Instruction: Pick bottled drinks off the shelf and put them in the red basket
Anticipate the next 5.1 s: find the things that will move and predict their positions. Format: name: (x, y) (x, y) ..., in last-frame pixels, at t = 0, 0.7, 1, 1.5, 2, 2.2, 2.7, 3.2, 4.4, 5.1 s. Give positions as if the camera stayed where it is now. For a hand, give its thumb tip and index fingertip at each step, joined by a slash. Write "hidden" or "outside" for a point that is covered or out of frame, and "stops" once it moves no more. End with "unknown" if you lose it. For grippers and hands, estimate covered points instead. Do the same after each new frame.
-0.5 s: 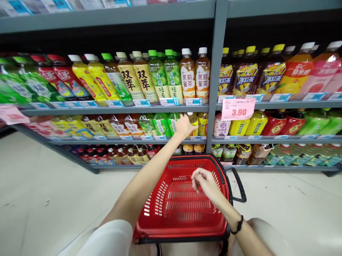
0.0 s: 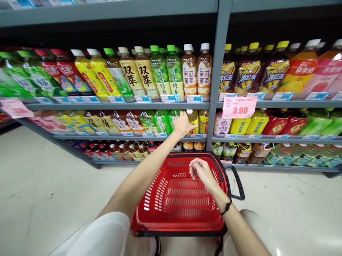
yellow pear drink bottle with white cap: (193, 122) (193, 123) (192, 123) (191, 124) (186, 144) (177, 174) (167, 185) (159, 178) (168, 183) (167, 183)
left hand: (195, 122)/(185, 115) (195, 122)/(187, 111) (196, 123)/(187, 113) (196, 130)/(186, 118) (183, 141)/(176, 126) (167, 161)/(171, 150) (166, 192)/(162, 164) (162, 173)/(159, 155) (168, 172)/(166, 163) (167, 173)/(166, 164)
right hand: (192, 165)/(190, 166) (197, 169)/(196, 170) (198, 170)/(196, 171) (194, 168)/(192, 169) (200, 155)/(190, 159) (188, 167)/(173, 184) (175, 174)/(169, 180) unknown

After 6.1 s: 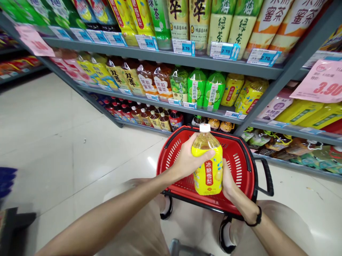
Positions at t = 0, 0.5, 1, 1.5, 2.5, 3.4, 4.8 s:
left hand: (217, 155)/(209, 141) (217, 153)/(209, 141) (215, 150)/(208, 141) (214, 152)/(207, 142) (213, 149)/(208, 141) (213, 150)/(207, 141) (213, 163)/(212, 135)
right hand: (217, 155)/(210, 164) (218, 157)/(209, 162) (216, 154)/(210, 162) (215, 155)/(210, 164) (216, 155)/(210, 164) (215, 155)/(208, 163) (219, 171)/(212, 162)

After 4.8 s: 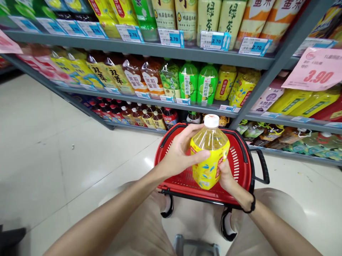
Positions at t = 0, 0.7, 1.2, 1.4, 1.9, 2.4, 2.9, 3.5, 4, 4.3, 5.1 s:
yellow pear drink bottle with white cap: (209, 154) (207, 146) (207, 149) (207, 156) (217, 140) (223, 142) (213, 147) (203, 142) (211, 151) (205, 150) (199, 140)
left hand: (210, 158)/(208, 130) (213, 150)/(204, 129) (208, 167)/(210, 133) (203, 177)/(215, 139) (200, 143)/(209, 121) (203, 143)/(212, 122) (205, 152)/(209, 119) (208, 139)/(195, 108) (206, 144)/(206, 117) (200, 129)/(199, 135) (181, 116)/(196, 125)
right hand: (217, 165)/(210, 157) (203, 162)/(220, 145) (232, 140)/(220, 140) (220, 142)/(215, 145) unknown

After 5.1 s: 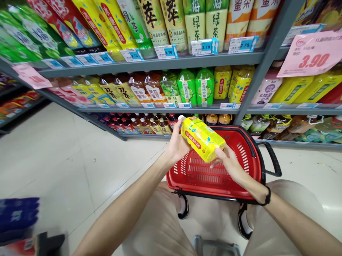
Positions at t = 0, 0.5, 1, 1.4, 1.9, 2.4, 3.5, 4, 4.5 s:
yellow pear drink bottle with white cap: (202, 139) (195, 143) (193, 146) (201, 141) (201, 144) (201, 146) (201, 162) (214, 159) (221, 153)
left hand: (183, 118)/(198, 125) (177, 118)/(198, 120) (174, 119)/(193, 119) (177, 120)/(192, 126) (182, 118)/(189, 123) (179, 120)/(186, 123) (204, 153)/(197, 151) (214, 156)/(208, 153) (220, 149)/(214, 147)
right hand: (214, 149)/(210, 142) (210, 159)/(207, 141) (212, 164)/(209, 141) (212, 160)/(211, 133) (217, 162)/(212, 158) (210, 160)/(208, 143) (233, 157)/(234, 161) unknown

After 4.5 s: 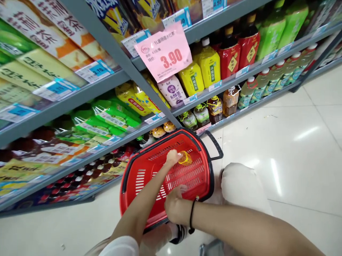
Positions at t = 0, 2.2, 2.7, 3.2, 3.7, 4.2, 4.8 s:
yellow pear drink bottle with white cap: (147, 100) (146, 100) (140, 103) (132, 103) (119, 182) (98, 200) (116, 215)
left hand: (182, 154)/(177, 156) (146, 96)/(139, 83) (138, 105)/(125, 96) (133, 106)/(121, 101) (49, 188)/(73, 166) (26, 208)/(78, 172) (79, 215)/(108, 188)

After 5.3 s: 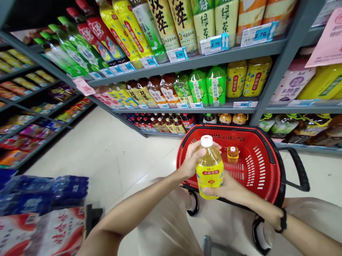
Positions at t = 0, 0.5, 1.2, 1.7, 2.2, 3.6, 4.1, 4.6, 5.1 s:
yellow pear drink bottle with white cap: (209, 169) (210, 170) (211, 175) (212, 175) (204, 156) (239, 154) (236, 156) stops
left hand: (208, 150)/(217, 149) (208, 154)/(212, 139) (213, 160)/(212, 143) (213, 157)/(211, 142) (207, 137)/(201, 132) (232, 196)/(224, 137) (230, 196)/(223, 140) (226, 195)/(221, 142) (227, 196)/(223, 141)
right hand: (201, 190)/(200, 176) (221, 165)/(200, 167) (224, 162)/(202, 173) (221, 160)/(200, 169) (204, 162)/(205, 156) (261, 131)/(223, 137) (258, 131)/(223, 138) (250, 135)/(225, 146) (252, 134)/(225, 141)

